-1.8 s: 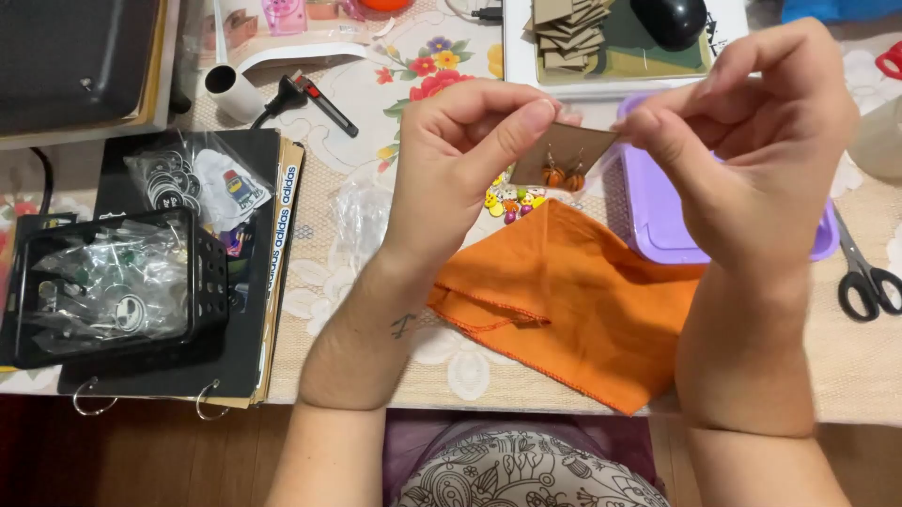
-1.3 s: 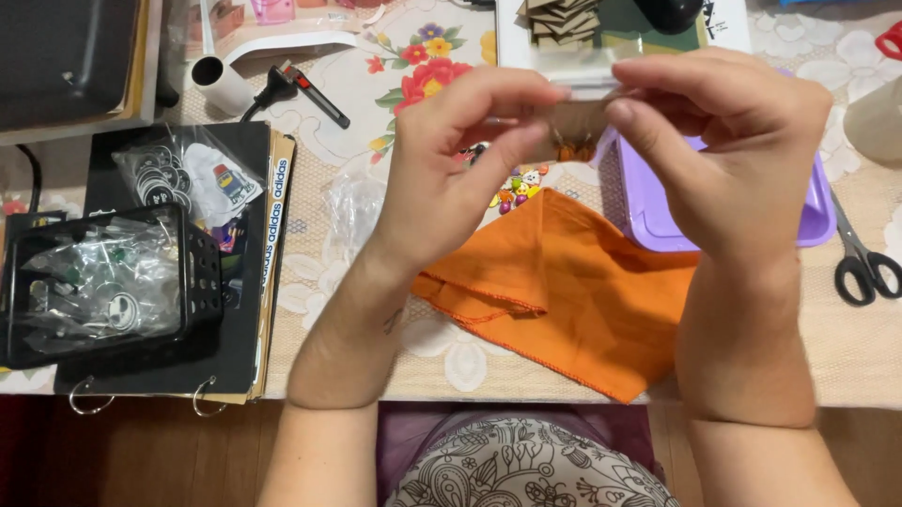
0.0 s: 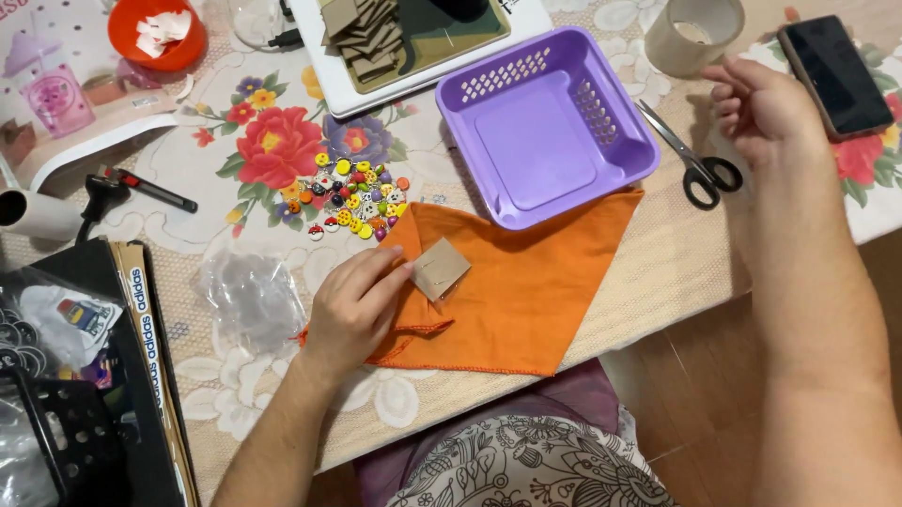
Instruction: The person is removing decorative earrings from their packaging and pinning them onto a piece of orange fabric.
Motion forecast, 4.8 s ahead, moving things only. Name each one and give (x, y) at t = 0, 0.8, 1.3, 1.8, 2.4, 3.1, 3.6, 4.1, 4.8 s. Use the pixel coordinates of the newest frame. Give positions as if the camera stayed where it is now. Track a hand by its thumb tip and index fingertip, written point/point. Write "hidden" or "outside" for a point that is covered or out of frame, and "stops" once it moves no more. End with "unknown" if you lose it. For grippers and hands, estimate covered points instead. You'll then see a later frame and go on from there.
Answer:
black-handled scissors: (693, 162) (693, 162) (693, 162) (693, 162) (693, 162) (696, 158) (736, 153) (497, 340) (493, 340)
small piece of clear tape: hidden hidden (731, 53) (696, 28) (422, 276) (400, 284) (417, 290) (408, 292) (409, 288)
left hand: (401, 276)/(406, 264) (394, 276)/(400, 265) (395, 275)/(401, 266) (386, 271)/(386, 258) (400, 286)/(399, 269) (396, 291)/(392, 288) (410, 299)/(409, 295) (397, 312)/(409, 295) (397, 299)/(401, 295)
right hand: (727, 56)/(704, 71) (727, 30)/(724, 28) (740, 37)/(744, 52) (705, 19)/(710, 33) (468, 287)/(448, 277) (722, 170)/(723, 149) (723, 179)/(745, 137) (483, 392)/(488, 344) (475, 382)/(477, 339)

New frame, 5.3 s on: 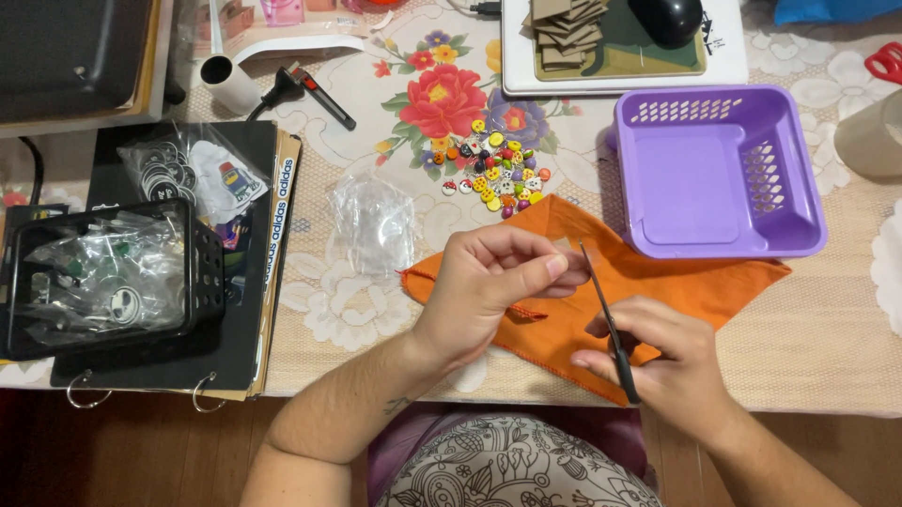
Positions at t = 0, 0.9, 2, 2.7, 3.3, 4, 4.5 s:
black-handled scissors: (613, 335) (621, 321) (721, 300) (740, 308) (740, 308) (740, 308) (707, 294)
small piece of clear tape: (575, 259) (532, 199) (547, 203) (563, 217) (557, 213) (556, 223) (531, 215)
left hand: (560, 264)/(564, 261) (540, 279)/(527, 207) (550, 278)/(536, 212) (556, 289)/(550, 227) (555, 286)/(548, 219) (558, 307)/(545, 233) (542, 300)/(522, 229)
right hand: (573, 366)/(595, 336) (651, 311)/(641, 306) (751, 332)/(739, 309) (590, 280)/(601, 261) (583, 308)/(596, 308) (583, 303)/(609, 335) (726, 286)/(723, 268)

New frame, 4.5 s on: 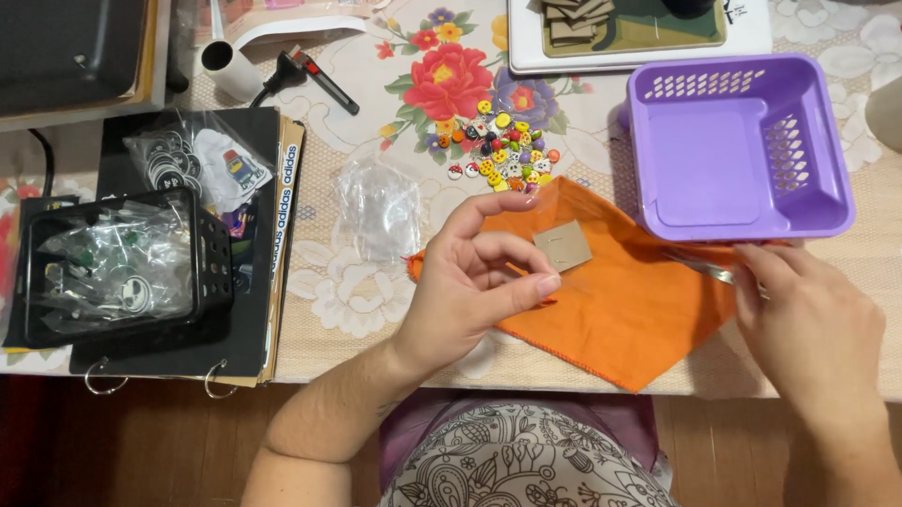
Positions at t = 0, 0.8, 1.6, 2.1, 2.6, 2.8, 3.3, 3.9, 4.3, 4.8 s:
black-handled scissors: (726, 276) (714, 370) (591, 338) (603, 331) (614, 313) (619, 315) (661, 319) (719, 285) stops
small piece of clear tape: (541, 196) (583, 182) (536, 178) (542, 176) (501, 153) (512, 155) (514, 151) (509, 167) (508, 218) (502, 254)
left hand: (552, 284)/(532, 210) (590, 284)/(569, 203) (570, 271)/(528, 188) (570, 266)/(532, 189) (549, 266)/(500, 168) (558, 267)/(510, 165) (561, 267)/(513, 161) (565, 289)/(503, 182) (571, 306)/(505, 236) (566, 320)/(495, 265)
right hand: (747, 268)/(743, 249) (653, 427)/(676, 371) (552, 375)/(582, 352) (557, 361)/(595, 347) (631, 308)/(635, 292) (652, 310)/(640, 292) (649, 317)/(673, 294) (747, 306)/(748, 280) (656, 304)/(673, 287) (586, 311)/(598, 304)

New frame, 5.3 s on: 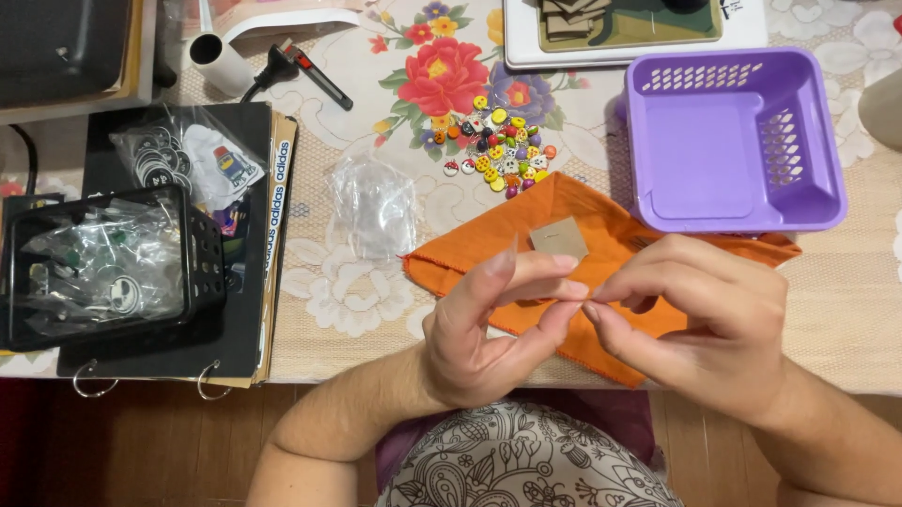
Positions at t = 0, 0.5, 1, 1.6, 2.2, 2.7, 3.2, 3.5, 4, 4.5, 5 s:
brown card with orange earrings in clear sleeve: (560, 241) (560, 241) (553, 250) (551, 264) (556, 253) (560, 253) (565, 256) (565, 251) (569, 225) stops
left hand: (568, 308)/(504, 260) (507, 269)/(433, 208) (452, 263)/(388, 203) (527, 269)/(416, 181) (534, 251)/(408, 175) (537, 251)/(417, 170) (532, 269)/(435, 207) (538, 264)/(442, 163) (540, 261)/(424, 180) (545, 267)/(443, 214) (551, 272)/(450, 231)
right hand: (590, 300)/(605, 296) (592, 249)/(595, 209) (570, 273)/(551, 193) (542, 283)/(593, 198) (559, 258)/(606, 179) (553, 254)/(595, 168) (570, 235)/(594, 160) (572, 229)/(597, 156) (592, 251)/(596, 241) (575, 249)/(582, 254) (576, 246)/(584, 254)

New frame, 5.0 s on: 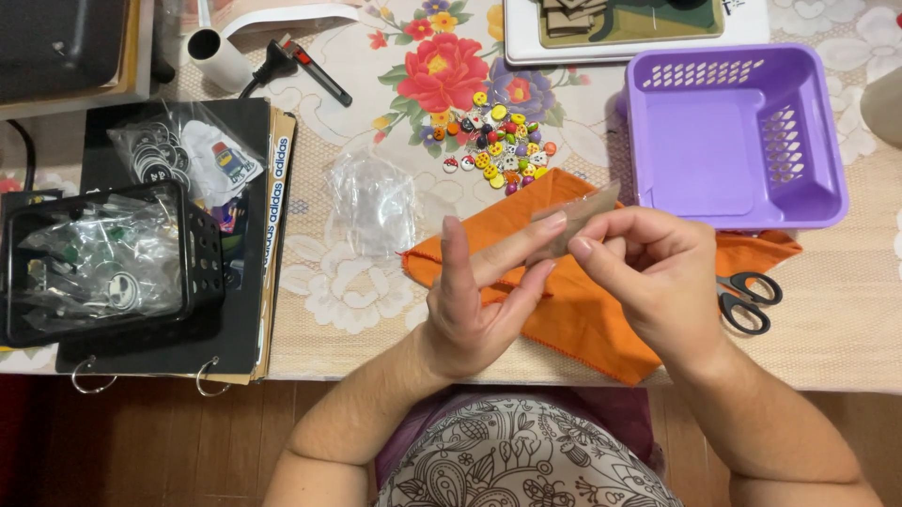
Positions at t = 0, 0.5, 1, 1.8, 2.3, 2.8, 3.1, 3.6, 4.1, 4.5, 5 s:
brown card with orange earrings in clear sleeve: (571, 225) (579, 221) (572, 234) (581, 232) (558, 211) (588, 196) (670, 106) (662, 118) stops
left hand: (550, 268)/(449, 225) (556, 276)/(470, 270) (543, 274)/(416, 167) (537, 276)/(416, 163) (535, 199)/(434, 101) (528, 185)/(421, 94) (490, 176)/(394, 111) (473, 173)/(401, 116) (473, 188)/(493, 152) (499, 205)/(513, 166) (506, 204)/(519, 167)
right hand: (576, 242)/(584, 249) (577, 239)/(585, 248) (565, 319)/(576, 257) (624, 257)/(620, 249) (593, 244)/(590, 222) (622, 184)/(623, 178) (688, 86)/(691, 83) (683, 79)/(690, 78) (567, 185)/(571, 170) (556, 208)/(552, 200) (552, 220)/(551, 211)

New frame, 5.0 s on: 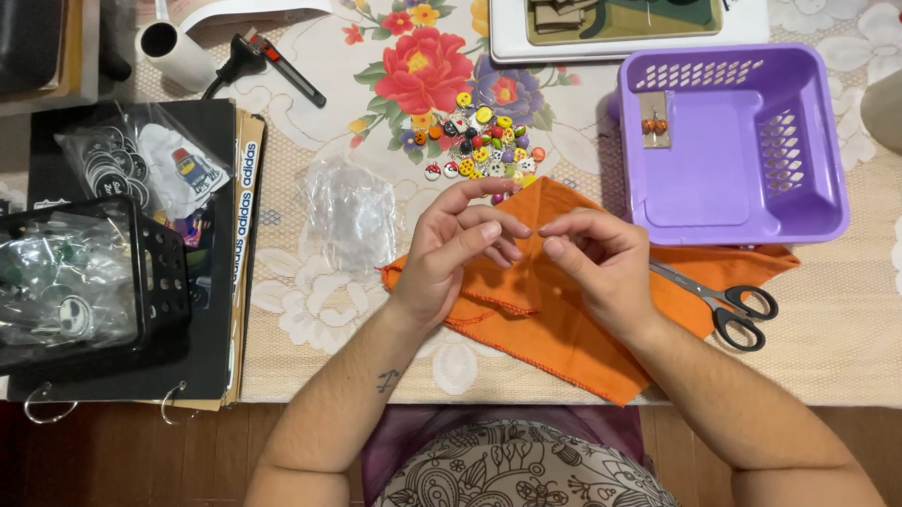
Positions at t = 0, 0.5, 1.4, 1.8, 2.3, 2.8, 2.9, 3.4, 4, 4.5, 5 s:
small piece of clear tape: hidden hidden hidden hidden hidden hidden hidden hidden hidden (580, 225) (602, 252)
left hand: (495, 227)/(508, 183) (496, 228)/(511, 184) (504, 227)/(504, 183) (499, 222)/(496, 180) (499, 223)/(497, 180) (499, 225)/(497, 181) (498, 225)/(497, 181) (503, 228)/(504, 188) (527, 315)/(578, 272) (564, 317)/(572, 236) (552, 328)/(588, 258)
right hand: (544, 240)/(543, 229) (539, 237)/(544, 229) (837, 247)/(839, 263) (828, 237)/(845, 278) (849, 237)/(862, 280) (839, 229)/(853, 270) (847, 233)/(856, 270) (805, 259)/(806, 253) (624, 288)/(627, 256) (695, 244)/(697, 245) (629, 284)/(623, 249)

